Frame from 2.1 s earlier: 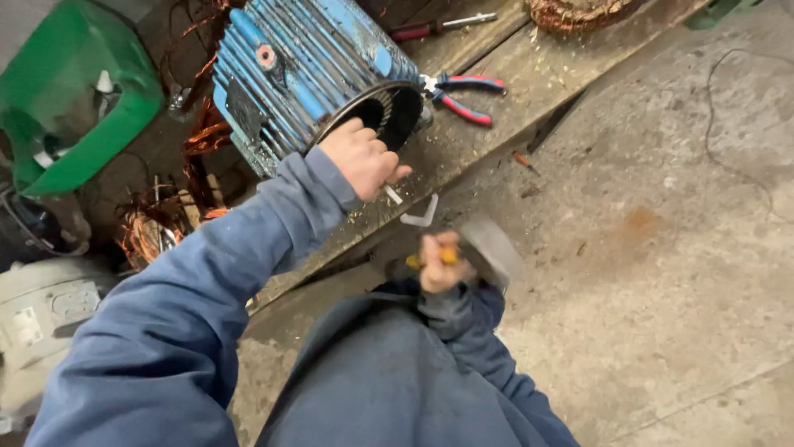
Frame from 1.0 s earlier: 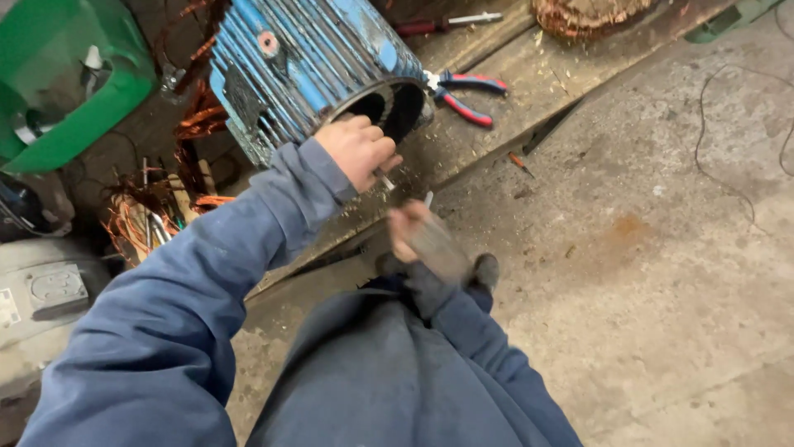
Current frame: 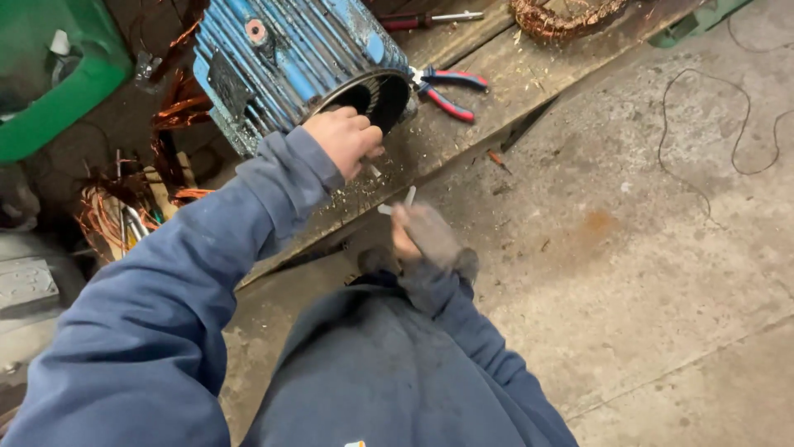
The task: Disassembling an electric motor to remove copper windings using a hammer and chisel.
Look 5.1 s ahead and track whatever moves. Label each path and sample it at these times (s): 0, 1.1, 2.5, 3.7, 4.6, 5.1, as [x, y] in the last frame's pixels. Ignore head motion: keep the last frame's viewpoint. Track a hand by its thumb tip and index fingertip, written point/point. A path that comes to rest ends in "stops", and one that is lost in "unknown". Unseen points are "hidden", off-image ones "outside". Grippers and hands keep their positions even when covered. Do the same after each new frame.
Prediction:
yellow-handled club hammer: [426, 235] [496, 294] [452, 314] [506, 337] [490, 325] [515, 348]
long thin steel chisel: [368, 165] [398, 326] [369, 335] [393, 218] [384, 211] [386, 209]
left hand: [363, 162]/[369, 145] [403, 325]/[408, 312] [384, 331]/[373, 327] [424, 222]/[404, 218] [417, 205]/[396, 209] [417, 199]/[395, 206]
right hand: [395, 214]/[396, 210] [486, 308]/[497, 310] [439, 320]/[439, 332] [481, 329]/[488, 333] [448, 306]/[449, 306] [486, 333]/[479, 331]

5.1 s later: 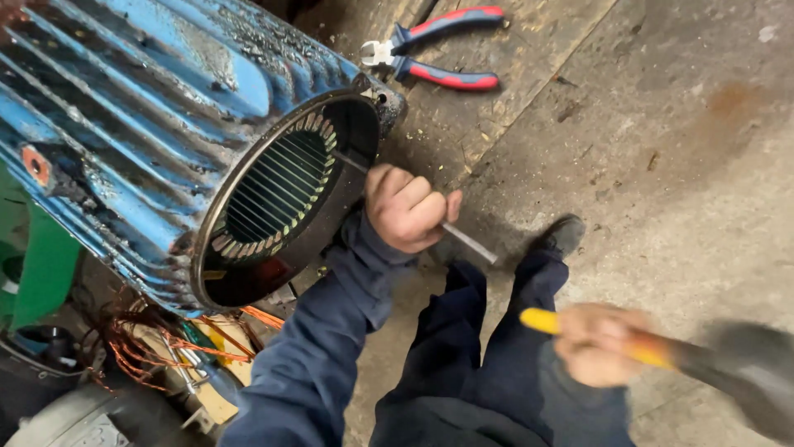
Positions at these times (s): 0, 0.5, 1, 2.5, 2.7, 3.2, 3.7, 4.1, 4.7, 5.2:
yellow-handled club hammer: [682, 356] [619, 333] [677, 342] [622, 340] [459, 258] [395, 247] [420, 265] [412, 254] [629, 359] [741, 341]
long thin steel chisel: [416, 207] [418, 198] [422, 194] [403, 169] [397, 175] [370, 170] [370, 170] [370, 170] [422, 161] [531, 161]
left hand: [455, 190]/[425, 217] [451, 173]/[424, 208] [453, 163]/[428, 196] [442, 132]/[410, 158] [434, 138]/[407, 161] [346, 315]/[344, 300] [330, 318]/[336, 317] [325, 312]/[333, 306] [497, 160]/[448, 173] [660, 249]/[600, 243]
right hand: [623, 337]/[609, 335] [548, 312]/[538, 327] [593, 316]/[588, 336] [569, 304]/[552, 315] [427, 268]/[431, 276] [394, 267]/[380, 274] [423, 293]/[396, 285] [413, 280]/[395, 274] [634, 360]/[605, 364] [739, 347]/[711, 353]

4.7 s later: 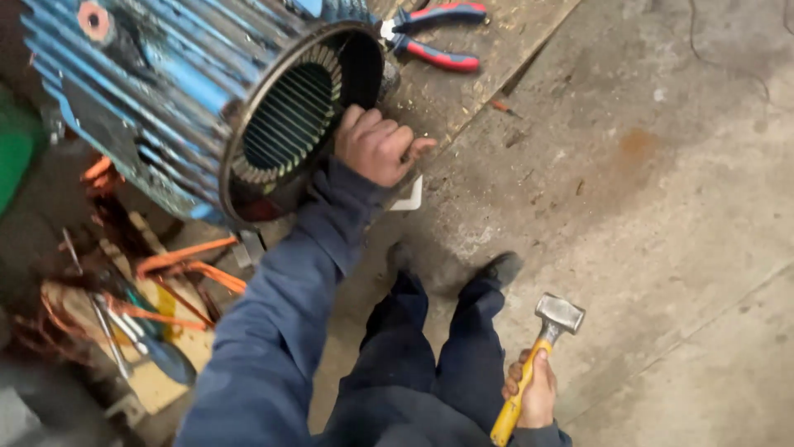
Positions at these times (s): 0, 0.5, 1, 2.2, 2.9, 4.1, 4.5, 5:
yellow-handled club hammer: [542, 348] [626, 330] [585, 340] [565, 291] [462, 258] [440, 250] [450, 252] [496, 289]
long thin steel chisel: [376, 142] [452, 138] [413, 136] [393, 142] [386, 145] [373, 142] [369, 139] [368, 137]
left hand: [431, 142]/[394, 148] [538, 208]/[498, 200] [486, 181]/[450, 181] [451, 143]/[417, 161] [429, 130]/[397, 151] [415, 121]/[387, 137] [409, 112]/[380, 131] [413, 116]/[378, 133]
right hand: [546, 347]/[524, 354] [623, 334]/[605, 342] [571, 349]/[565, 358] [505, 265]/[509, 269] [432, 259]/[434, 264] [441, 254]/[404, 251] [441, 257]/[404, 252] [508, 301]/[470, 299]

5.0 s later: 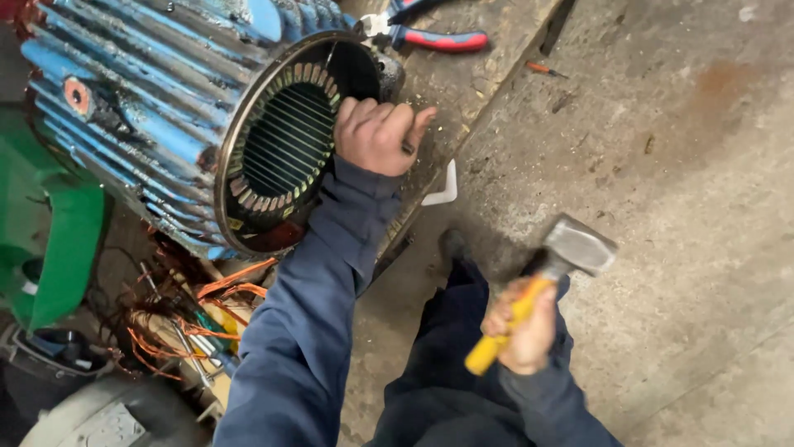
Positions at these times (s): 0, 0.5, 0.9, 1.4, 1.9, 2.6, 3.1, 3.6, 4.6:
yellow-handled club hammer: [546, 279] [612, 314] [658, 307] [642, 292] [642, 321] [547, 245] [585, 286] [564, 282] [460, 220]
long thin steel chisel: [388, 137] [528, 157] [425, 146] [426, 155] [418, 151] [418, 148] [413, 145] [409, 140] [403, 132]
left hand: [431, 109]/[396, 134] [624, 236]/[617, 227] [506, 186]/[478, 191] [506, 192]/[475, 200] [513, 177]/[465, 182] [480, 161]/[486, 153] [478, 148]/[468, 153] unknown
right hand: [560, 293]/[518, 292] [613, 311]/[594, 327] [651, 308]/[636, 325] [630, 295]/[621, 311] [578, 315]/[580, 301] [548, 268]/[513, 258] [611, 288]/[564, 274] [611, 286]/[566, 271] [480, 239]/[444, 248]

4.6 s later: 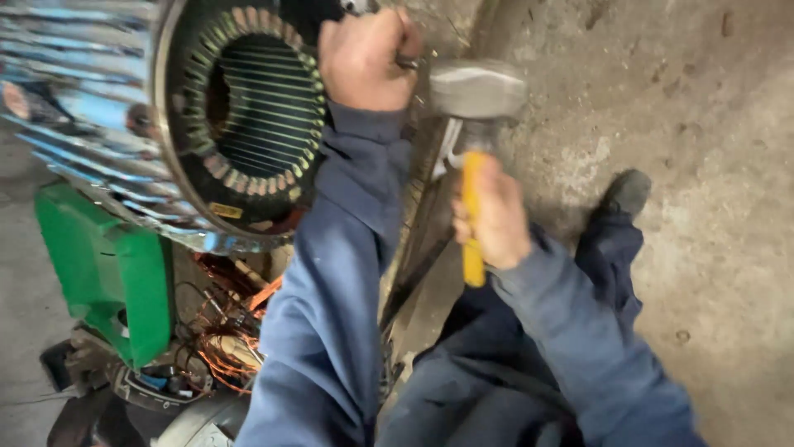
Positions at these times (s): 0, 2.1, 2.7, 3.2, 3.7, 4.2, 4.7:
yellow-handled club hammer: [476, 149] outside [463, 95] [513, 122] [554, 145] [416, 102] [401, 87]
long thin steel chisel: [378, 56] [315, 236] [177, 270] [198, 242] [259, 236] [312, 276] [293, 169]
left hand: [413, 35]/[411, 50] [370, 228]/[351, 250] [176, 240]/[183, 265] [192, 218]/[206, 243] [266, 234]/[262, 238] [329, 292]/[305, 279] [338, 181]/[308, 182]
right hand: [502, 162]/[467, 188] [778, 145]/outside [448, 129]/[484, 91] [554, 180]/[534, 142] [531, 160]/[554, 141] [422, 132]/[443, 112] [421, 104]/[439, 85]

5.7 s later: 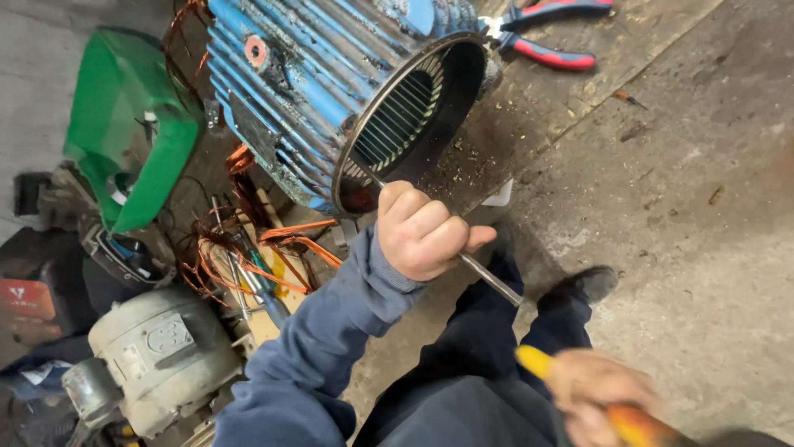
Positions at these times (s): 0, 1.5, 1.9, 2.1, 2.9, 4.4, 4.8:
yellow-handled club hammer: [627, 420] [513, 301] [512, 303] [518, 331] [474, 313] [443, 250] [623, 336]
long thin steel chisel: [440, 236] [417, 232] [415, 234] [413, 235] [405, 225] [388, 206] [387, 181]
left hand: [492, 232]/[444, 242] [454, 195]/[419, 216] [447, 190]/[413, 211] [447, 191]/[413, 211] [457, 215]/[412, 233] [400, 198]/[433, 139] [423, 174]/[429, 153]
right hand: [571, 396]/[576, 390] [474, 322]/[481, 325] [466, 315]/[478, 318] [461, 316]/[470, 320] [447, 343]/[458, 344] [417, 283]/[421, 271] [592, 356]/[595, 356]

